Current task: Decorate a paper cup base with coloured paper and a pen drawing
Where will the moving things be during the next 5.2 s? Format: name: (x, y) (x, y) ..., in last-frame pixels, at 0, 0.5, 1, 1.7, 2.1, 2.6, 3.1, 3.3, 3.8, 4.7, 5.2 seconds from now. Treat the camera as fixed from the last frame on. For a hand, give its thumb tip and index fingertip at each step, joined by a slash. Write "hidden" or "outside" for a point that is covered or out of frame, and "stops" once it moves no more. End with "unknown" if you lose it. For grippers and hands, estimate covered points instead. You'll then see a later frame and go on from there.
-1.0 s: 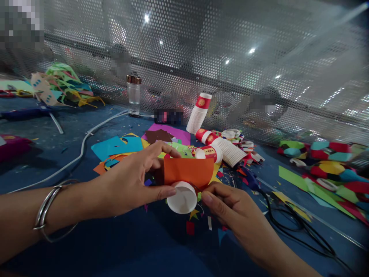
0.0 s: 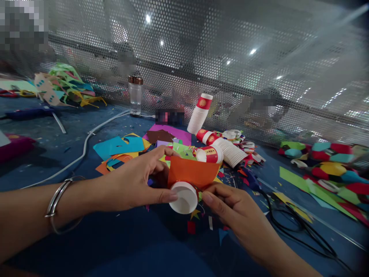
white paper cup base with blue tab: (183, 198) (184, 193) (185, 193) (186, 193) (186, 195) (185, 198) (183, 203) (183, 204) (184, 201) (185, 191) (187, 195)
orange paper sheet: (193, 172) (196, 170) (197, 171) (199, 171) (198, 169) (198, 172) (198, 176) (198, 177) (199, 175) (203, 171) (204, 175)
left hand: (181, 198)/(180, 162) (179, 200)/(170, 186) (178, 199)/(170, 186) (180, 198)/(174, 185) (181, 200)/(175, 188) (183, 199)/(175, 190) (181, 203)/(175, 191) (180, 204)/(176, 192) (180, 209)/(174, 195) (182, 192)/(171, 186) (185, 199)/(179, 192)
right hand: (200, 190)/(199, 207) (202, 187)/(203, 206) (203, 188)/(205, 208) (203, 188)/(203, 204) (204, 188)/(205, 208) (202, 189)/(203, 208) (200, 194)/(205, 213) (200, 194)/(203, 213) (202, 192)/(204, 211) (206, 186)/(209, 206) (204, 187)/(205, 207)

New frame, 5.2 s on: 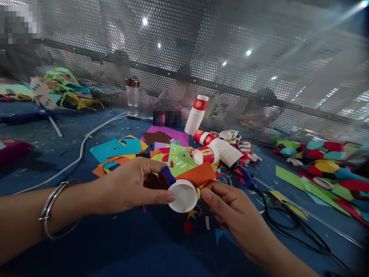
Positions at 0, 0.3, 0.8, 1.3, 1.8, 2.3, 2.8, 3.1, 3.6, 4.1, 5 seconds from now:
white paper cup base with blue tab: (182, 195) (182, 198) (182, 201) (181, 203) (178, 201) (180, 195) (179, 194) stops
orange paper sheet: (199, 175) (199, 177) (198, 179) (198, 181) (199, 183) (200, 182) (200, 185) stops
left hand: (180, 199)/(175, 192) (180, 201)/(171, 195) (179, 202)/(165, 197) (179, 202)/(163, 197) (177, 198)/(167, 193) (177, 197)/(173, 193) (176, 193)/(178, 189) (176, 192)/(177, 187) (177, 189)/(178, 183) (176, 194)/(178, 180) (174, 190)/(175, 172)

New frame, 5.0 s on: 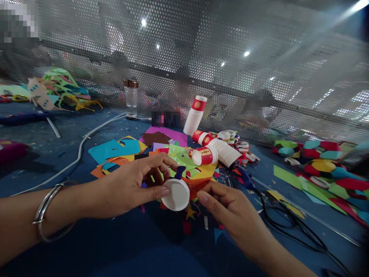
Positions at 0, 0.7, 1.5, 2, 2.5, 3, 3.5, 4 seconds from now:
white paper cup base with blue tab: (175, 195) (176, 198) (174, 200) (173, 199) (173, 197) (174, 202) (176, 204) (177, 206)
left hand: (173, 190)/(174, 172) (174, 197)/(174, 176) (171, 194)/(171, 181) (170, 194)/(176, 179) (169, 193)/(174, 178) (165, 197)/(177, 185) (165, 200)/(180, 192) (164, 197)/(181, 201)
right hand: (196, 190)/(199, 209) (194, 191)/(196, 209) (193, 193)/(201, 212) (193, 193)/(200, 212) (194, 195)/(203, 214) (192, 196)/(200, 214) (191, 200)/(194, 214) (191, 201)/(194, 216)

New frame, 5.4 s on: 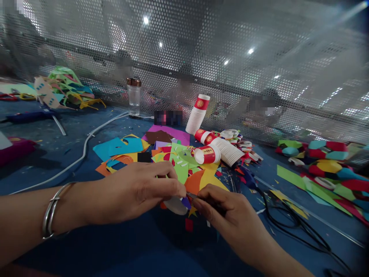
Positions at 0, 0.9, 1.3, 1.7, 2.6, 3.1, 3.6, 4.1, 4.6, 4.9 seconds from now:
white paper cup base with blue tab: (177, 205) (167, 180) (174, 188) (174, 189) (185, 201) (184, 208) (186, 194) (186, 187) (182, 173) (182, 172)
orange paper sheet: (194, 183) (182, 201) stops
small dark scissors: (206, 202) (208, 178) (204, 180) (207, 181) (211, 175) (209, 176) (207, 185) (209, 176) stops
left hand: (164, 192)/(181, 201) (165, 179)/(166, 166) (171, 189)/(173, 177) (170, 189)/(172, 176) (183, 201)/(186, 194) (184, 207)/(183, 178) (185, 190)/(179, 160) (181, 193)/(176, 184) (177, 177)/(172, 172) (177, 178)/(173, 170)
right hand: (193, 200)/(199, 216) (202, 180)/(207, 192) (195, 182)/(198, 187) (196, 180)/(200, 190) (200, 176)/(202, 185) (198, 179)/(199, 186) (192, 190)/(196, 194) (200, 178)/(201, 188) (202, 176)/(204, 188) (202, 176)/(204, 189)

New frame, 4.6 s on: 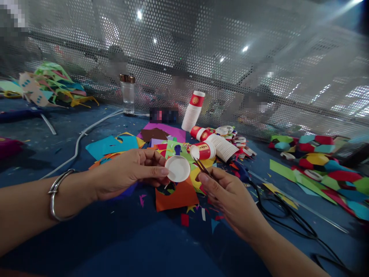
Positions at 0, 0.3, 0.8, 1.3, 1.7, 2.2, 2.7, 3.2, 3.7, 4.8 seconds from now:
white paper cup base with blue tab: (178, 169) (177, 168) (179, 170) (180, 183) (178, 192) (173, 215) (175, 228) (176, 213) (178, 210) (183, 205)
small dark scissors: (204, 169) (203, 169) (202, 169) (202, 168) (202, 167) (207, 172) (208, 171) (197, 179) (197, 179) (203, 174)
left hand: (172, 173)/(167, 168) (172, 174)/(169, 167) (176, 176)/(171, 170) (176, 185)/(169, 177) (178, 188)/(174, 183) (173, 208)/(175, 192) (179, 221)/(179, 202) (177, 204)/(174, 194) (177, 202)/(174, 192) (182, 205)/(184, 175)
right hand: (197, 172)/(199, 183) (197, 171)/(199, 184) (199, 169)/(201, 186) (199, 168)/(198, 182) (201, 168)/(201, 183) (197, 169)/(198, 181) (199, 170)/(201, 178) (191, 179)/(195, 188) (191, 181)/(193, 188) (197, 176)/(199, 179)

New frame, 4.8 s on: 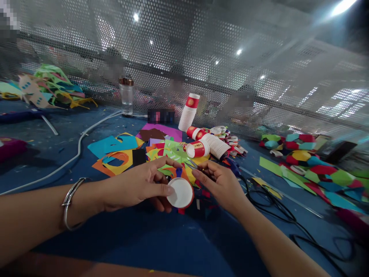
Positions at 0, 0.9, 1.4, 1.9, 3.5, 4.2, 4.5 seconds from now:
white paper cup base with blue tab: (180, 193) (171, 204) (171, 204) (171, 204) (171, 204) (172, 198) (175, 177)
orange paper sheet: (172, 174) (172, 174) (178, 185) (149, 150) (124, 145) stops
small dark scissors: (197, 168) (205, 166) (206, 165) (209, 165) (209, 167) (205, 172) (207, 173)
left hand: (179, 193)/(180, 170) (169, 172)/(167, 166) (171, 171)/(165, 172) (143, 140)/(140, 141) (124, 146)/(122, 147) (172, 216)/(177, 191) (173, 194)/(178, 170)
right hand: (192, 170)/(194, 173) (201, 168)/(206, 173) (201, 167)/(206, 172) (202, 166)/(207, 171) (204, 168)/(210, 173) (202, 173)/(208, 178) (202, 173)/(210, 179)

